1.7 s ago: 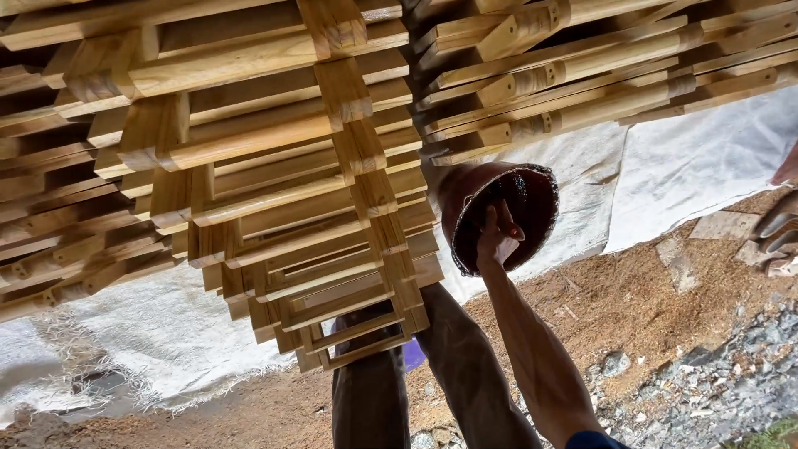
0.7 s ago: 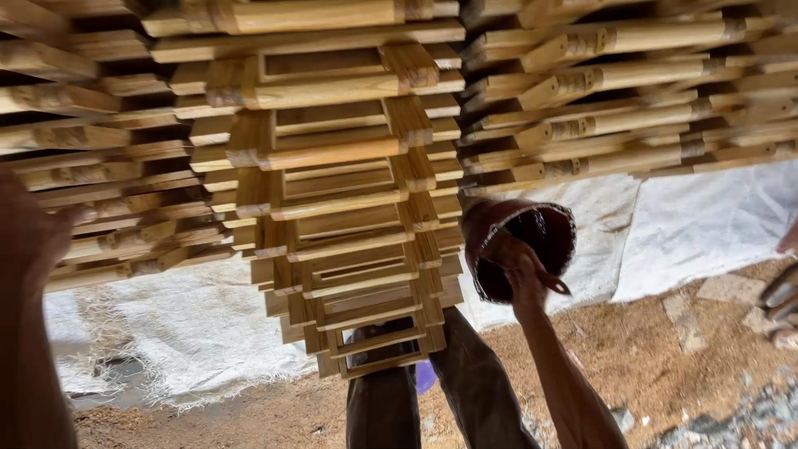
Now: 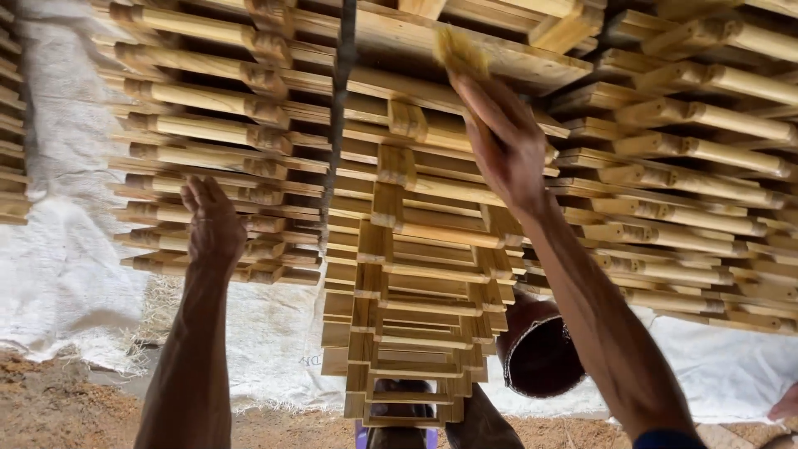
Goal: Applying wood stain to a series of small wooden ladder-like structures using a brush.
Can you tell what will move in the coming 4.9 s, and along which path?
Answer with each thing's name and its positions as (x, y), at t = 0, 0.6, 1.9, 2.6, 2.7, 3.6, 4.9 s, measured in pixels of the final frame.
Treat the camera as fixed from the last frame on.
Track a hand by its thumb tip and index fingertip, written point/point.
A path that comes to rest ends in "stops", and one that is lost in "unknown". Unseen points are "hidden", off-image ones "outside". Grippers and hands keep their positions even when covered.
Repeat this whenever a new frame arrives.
red-handled paintbrush: (469, 77) (422, 34) (480, 33) (581, 66) (574, 64) outside (572, 23)
right hand: (469, 112)/(468, 82) (438, 56)/(410, 23) (484, 38)/(474, 36) (581, 69)/(580, 59) (576, 70)/(567, 62) (443, 25)/outside (565, 64)/(551, 29)

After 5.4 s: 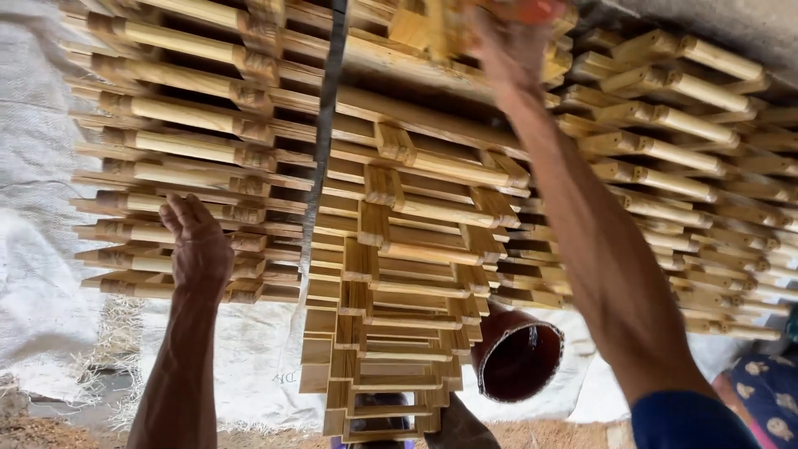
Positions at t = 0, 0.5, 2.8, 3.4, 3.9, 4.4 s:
red-handled paintbrush: (480, 19) (534, 17) (532, 114) (547, 106) (573, 121) (595, 132)
left hand: (205, 240)/(183, 192) (198, 243)/(182, 194) (203, 244)/(185, 195) (225, 247)/(186, 197) (231, 245)/(188, 198) (233, 244)/(189, 196)
right hand: (476, 4)/outside (534, 26)/(526, 16) (558, 90)/(570, 82) (533, 102)/(534, 101) (568, 116)/(572, 107) (595, 125)/(598, 117)

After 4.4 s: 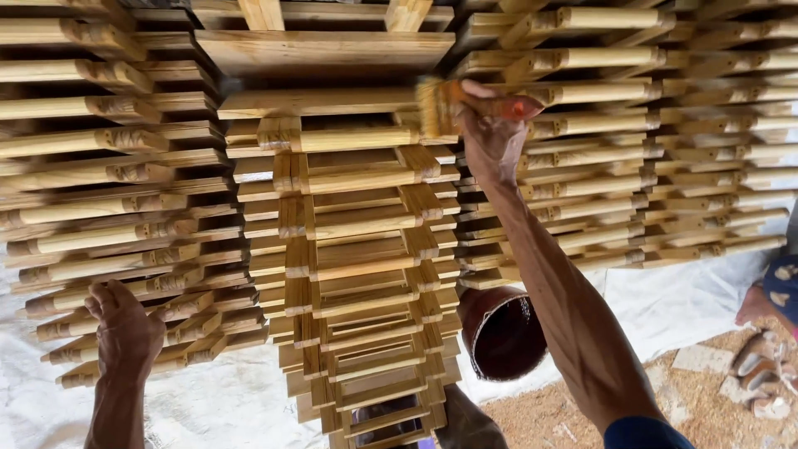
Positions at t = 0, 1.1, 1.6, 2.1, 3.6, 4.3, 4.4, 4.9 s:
red-handled paintbrush: (464, 106) (432, 76) (441, 99) (335, 80) (261, 100) (197, 125) (227, 115) (290, 107)
left hand: (166, 310)/(107, 278) (163, 311)/(105, 279) (165, 310)/(104, 280) (154, 308)/(108, 282) (162, 312)/(116, 285) (134, 324)/(98, 283) stops
right hand: (461, 99)/(460, 90) (436, 93)/(417, 85) (430, 97)/(423, 99) (333, 106)/(317, 88) (250, 103)/(243, 115) (203, 121)/(200, 136) (235, 117)/(228, 123) (300, 117)/(284, 115)

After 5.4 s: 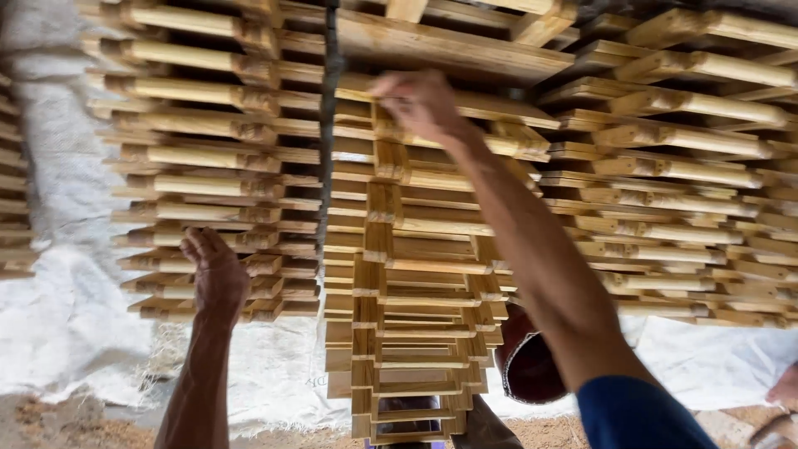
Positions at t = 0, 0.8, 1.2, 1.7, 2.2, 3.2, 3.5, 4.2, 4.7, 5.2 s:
red-handled paintbrush: (389, 90) (565, 129) (539, 108) (505, 108) (536, 119) (475, 109) (576, 113) (541, 116) (386, 79) (335, 117)
left hand: (217, 269)/(197, 224) (240, 266)/(199, 226) (237, 266)/(199, 225) (238, 264)/(200, 227) (242, 265)/(205, 233) (232, 270)/(206, 230) (231, 271)/(205, 228) (238, 267)/(203, 227) (225, 267)/(198, 226) (225, 261)/(199, 225)
right hand: (382, 97)/(373, 99) (573, 128)/(566, 122) (531, 115)/(528, 106) (497, 120)/(486, 113) (525, 138)/(518, 128) (477, 123)/(467, 114) (575, 123)/(569, 111) (541, 116)/(538, 117) (382, 90)/(373, 85) (345, 123)/(348, 137)

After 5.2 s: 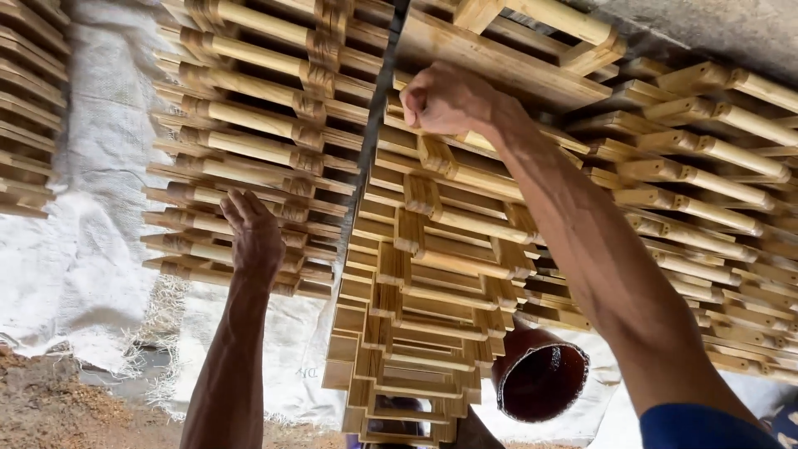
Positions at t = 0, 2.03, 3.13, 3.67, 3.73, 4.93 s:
red-handled paintbrush: (411, 100) (553, 380) (607, 184) (484, 45) (481, 43) (464, 14)
left hand: (258, 227)/(241, 187) (271, 218)/(250, 204) (281, 231)/(237, 161) (266, 222)/(239, 158) (283, 226)/(239, 157) (261, 214)/(241, 157)
right hand: (418, 108)/(421, 120) (550, 374)/(557, 367) (612, 187)/(614, 184) (488, 53)/(466, 37) (479, 51)/(464, 36) (459, 13)/(456, 12)

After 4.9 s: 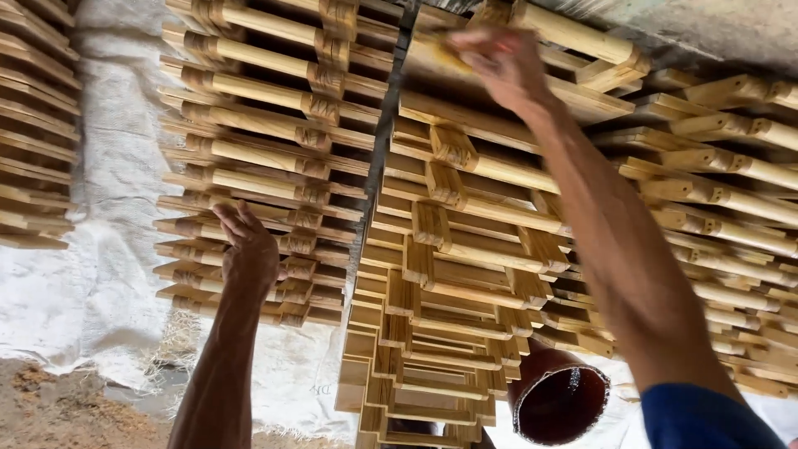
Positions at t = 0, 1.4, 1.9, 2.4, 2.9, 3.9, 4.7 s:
red-handled paintbrush: (464, 50) (624, 113) (618, 113) (636, 112) (600, 105) (603, 87) (552, 58)
left hand: (258, 256)/(236, 201) (261, 269)/(237, 206) (269, 269)/(236, 205) (284, 273)/(236, 204) (278, 268)/(238, 202) (250, 252)/(231, 197) (251, 247)/(236, 195)
right hand: (458, 48)/(455, 49) (601, 133)/(605, 106) (593, 182)/(595, 107) (621, 131)/(615, 107) (580, 128)/(576, 111) (592, 103)/(578, 85) (549, 71)/(537, 56)

